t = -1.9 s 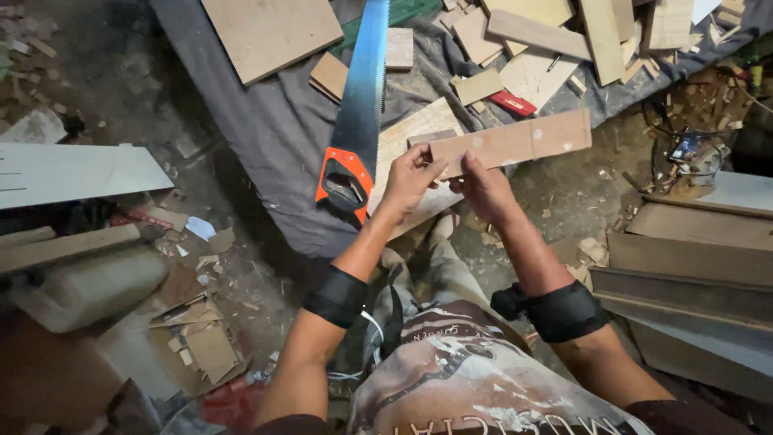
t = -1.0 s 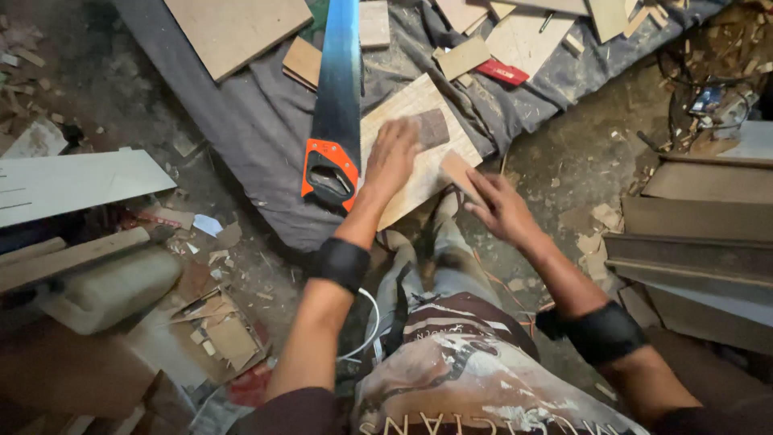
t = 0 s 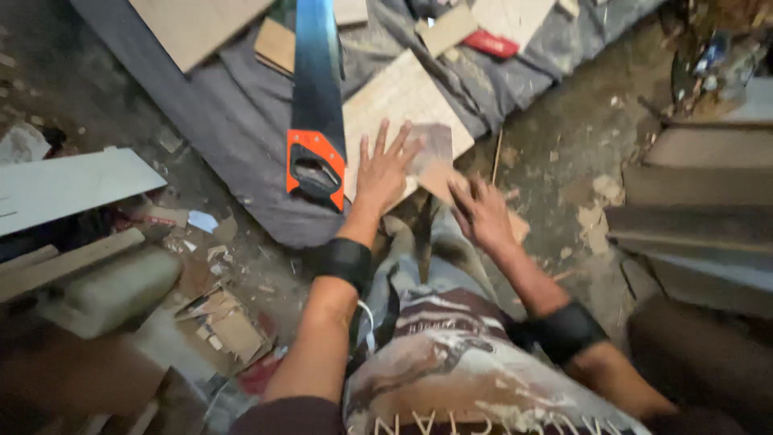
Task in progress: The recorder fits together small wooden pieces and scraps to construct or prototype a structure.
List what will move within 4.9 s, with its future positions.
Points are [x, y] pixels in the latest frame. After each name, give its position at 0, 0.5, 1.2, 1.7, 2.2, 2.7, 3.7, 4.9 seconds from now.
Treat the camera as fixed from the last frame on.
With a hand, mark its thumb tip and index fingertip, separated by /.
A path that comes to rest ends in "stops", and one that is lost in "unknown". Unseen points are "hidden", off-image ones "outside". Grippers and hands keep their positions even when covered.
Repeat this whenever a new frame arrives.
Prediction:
pinkish-brown plywood strip: [473, 201] [462, 187] [466, 176] [468, 201] [472, 170] [501, 153] [458, 184] [456, 193]
right hand: [452, 209]/[450, 182] [444, 198]/[438, 169] [449, 187]/[445, 154] [447, 209]/[449, 177] [455, 177]/[456, 142] [515, 144]/[494, 135] [445, 199]/[443, 168] [440, 202]/[437, 173]

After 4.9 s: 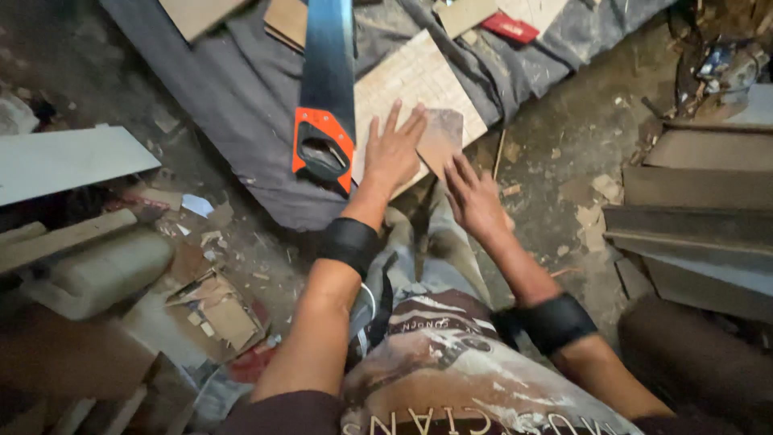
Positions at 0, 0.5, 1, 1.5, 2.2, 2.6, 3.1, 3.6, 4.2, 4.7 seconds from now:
pinkish-brown plywood strip: [465, 181] [468, 182] [481, 164] [480, 185] [448, 151] [440, 109] [477, 112] [494, 132] [552, 171] [522, 233]
grey-brown sandpaper piece: [442, 127] [438, 122] [437, 123] [436, 122] [419, 113] [414, 116] [429, 121] hidden hidden hidden
left hand: [405, 148]/[423, 112] [406, 145]/[420, 110] [419, 140]/[430, 106] [421, 141]/[419, 104] [418, 138]/[417, 105] [415, 142]/[414, 111] [411, 134]/[409, 104] [475, 170]/[467, 164] [457, 152]/[458, 143] [461, 204]/[460, 193]
right hand: [448, 190]/[447, 160] [448, 189]/[446, 162] [467, 174]/[471, 145] [474, 196]/[477, 159] [442, 146]/[456, 132] [431, 94]/[448, 75] [497, 94]/[487, 83] [530, 93]/[476, 74] [603, 149]/[548, 133] [525, 217]/[512, 215]

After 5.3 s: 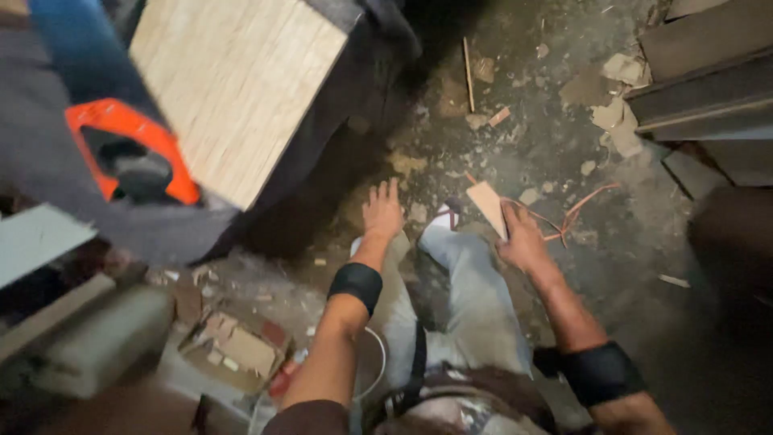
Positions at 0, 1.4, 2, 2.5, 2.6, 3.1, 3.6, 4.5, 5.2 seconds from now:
pinkish-brown plywood strip: [498, 217] [516, 214] [606, 130] outside outside outside hidden outside outside
small blue utility knife: hidden [397, 154] [465, 56] outside outside outside outside outside outside
left hand: [403, 211]/[393, 178] [394, 171]/[397, 160] [454, 76]/[458, 69] outside outside outside outside outside outside
right hand: [501, 240]/[504, 200] [509, 218]/[517, 200] [589, 154]/[624, 117] outside outside outside unknown

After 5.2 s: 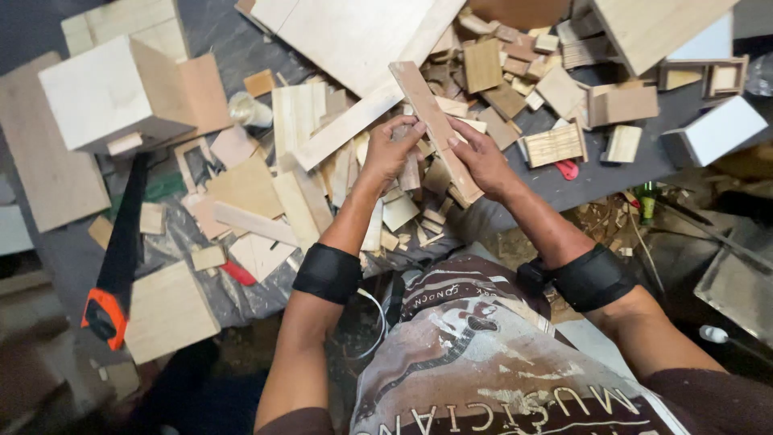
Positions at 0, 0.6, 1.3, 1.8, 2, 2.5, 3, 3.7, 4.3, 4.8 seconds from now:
pinkish-brown plywood strip: [436, 133] [407, 119] [259, 201] [279, 251] [272, 245] [264, 240] [258, 264] [284, 286] [219, 258] [180, 292]
grey-brown sandpaper piece: hidden hidden [289, 246] hidden hidden hidden hidden hidden hidden [220, 253]
orange-handled hand saw: [120, 260] [120, 260] [120, 260] [120, 260] [120, 260] [120, 260] [137, 251] [126, 234] [117, 241] [117, 241]
small blue utility knife: [381, 152] [382, 141] [260, 225] [246, 318] hidden hidden hidden hidden hidden [222, 254]
left hand: [424, 127]/[424, 125] [403, 136]/[401, 129] [267, 210]/[278, 207] [233, 298]/[228, 287] [213, 297]/[198, 290] [186, 276]/[160, 259] [114, 263]/[118, 264] [91, 239]/[89, 235] [216, 255]/[231, 259] [187, 288]/[187, 277]
right hand: [450, 142]/[441, 119] [436, 142]/[416, 131] [304, 233]/[298, 199] [311, 265]/[309, 262] [303, 257]/[302, 254] [290, 254]/[290, 254] [272, 288]/[272, 285] [292, 321]/[292, 318] [234, 277]/[247, 280] [305, 179]/[317, 178]

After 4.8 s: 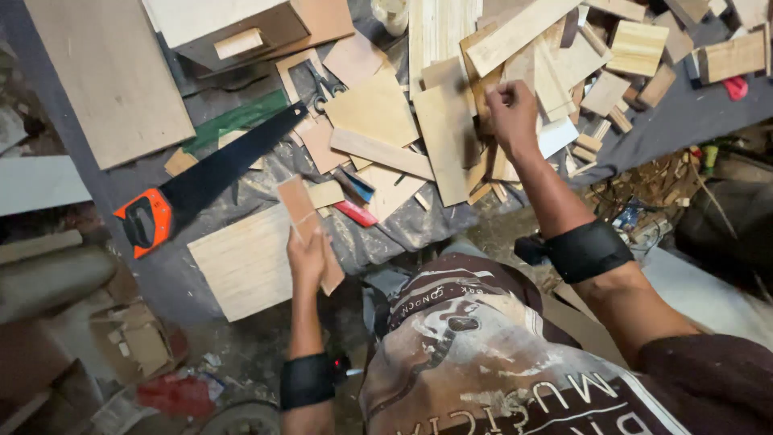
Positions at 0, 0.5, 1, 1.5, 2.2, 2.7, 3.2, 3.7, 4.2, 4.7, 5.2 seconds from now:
pinkish-brown plywood strip: [310, 233] [301, 260] [261, 252] [272, 221] [261, 237] [249, 243] [249, 256] [260, 258] [258, 260] [270, 249] [255, 251]
tan plywood strip: [442, 144] [442, 144] [442, 144] [391, 147] [274, 230] [263, 237] [262, 249] [272, 251] [269, 254] [281, 242] [270, 242]
long pale wooden slat: [522, 33] [520, 41] [475, 62] [482, 81] stops
left hand: [319, 228]/[314, 217] [308, 256]/[303, 244] [268, 238]/[265, 238] [265, 222]/[283, 211] [262, 234]/[271, 222] [242, 242]/[229, 206] [220, 240]/[204, 203] [241, 242]/[215, 203] [237, 243]/[216, 205] [261, 244]/[248, 214] [255, 263]/[253, 229]
right hand: [487, 88]/[497, 88] [510, 77]/[507, 73] [476, 137]/[487, 120] [392, 194]/[397, 164] [278, 270]/[273, 229] [270, 277]/[262, 235] [274, 288]/[263, 249] [281, 289]/[271, 250] [279, 290]/[270, 252] [286, 282]/[279, 246] [279, 281]/[271, 247]

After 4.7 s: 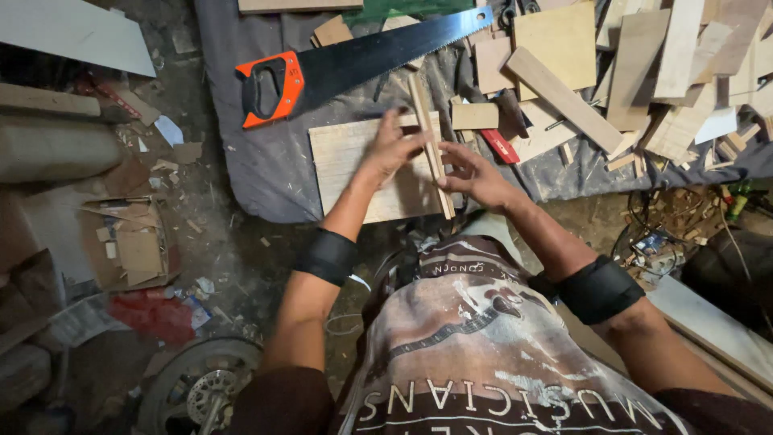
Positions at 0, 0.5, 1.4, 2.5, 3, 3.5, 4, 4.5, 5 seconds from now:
pinkish-brown plywood strip: [429, 146] [412, 144] [377, 148] stops
left hand: [429, 136]/[406, 104] [419, 154]/[410, 121] [386, 154]/[366, 130] [392, 156]/[370, 135] [391, 156]/[373, 140] [389, 168]/[368, 149] [392, 179]/[370, 157] stops
right hand: [441, 185]/[437, 146] [431, 183]/[428, 145] [438, 186]/[457, 141] [429, 176]/[436, 171] [426, 173]/[435, 174] [423, 171]/[433, 174] [422, 163]/[433, 173] [425, 175]/[437, 164] [423, 190]/[432, 183]

